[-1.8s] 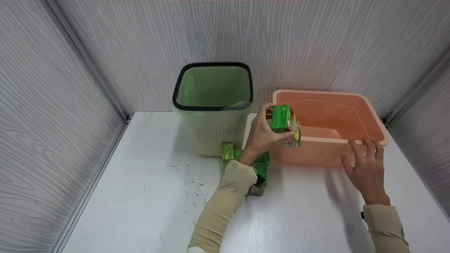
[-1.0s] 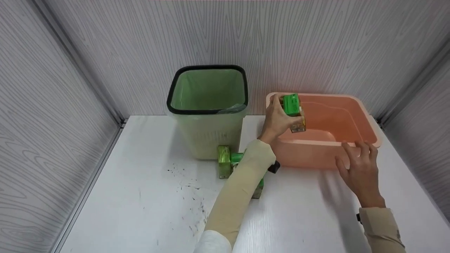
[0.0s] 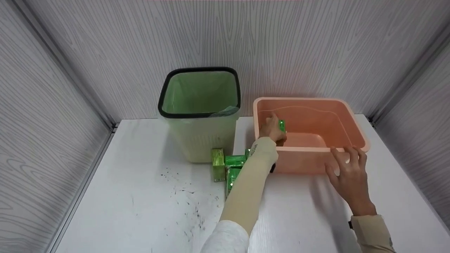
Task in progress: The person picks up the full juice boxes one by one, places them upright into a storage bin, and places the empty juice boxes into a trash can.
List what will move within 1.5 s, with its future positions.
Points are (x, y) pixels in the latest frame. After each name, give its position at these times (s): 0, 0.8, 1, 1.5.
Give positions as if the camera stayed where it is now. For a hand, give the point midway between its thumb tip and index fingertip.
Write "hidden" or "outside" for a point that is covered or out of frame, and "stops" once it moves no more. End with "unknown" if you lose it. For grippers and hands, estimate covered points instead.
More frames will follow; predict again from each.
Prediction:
left hand: (278, 124) (282, 123) (285, 114) (268, 117)

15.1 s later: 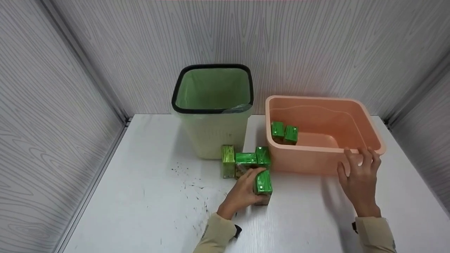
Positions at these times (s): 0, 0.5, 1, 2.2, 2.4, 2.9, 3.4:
green juice box: (263, 186) (273, 178) (285, 164) (304, 129) (307, 124) (312, 118) (311, 119)
left hand: (264, 179) (274, 171) (285, 156) (303, 121) (304, 115) (310, 108) (309, 111)

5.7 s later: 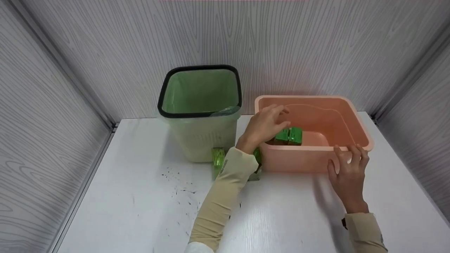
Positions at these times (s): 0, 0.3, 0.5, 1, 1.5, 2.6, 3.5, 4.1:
green juice box: hidden hidden (239, 170) (239, 170) (239, 170) (241, 169) (245, 183) (256, 182)
left hand: (288, 115) (278, 122) (270, 126) (256, 139) (244, 147) (241, 158) (244, 176) (253, 175)

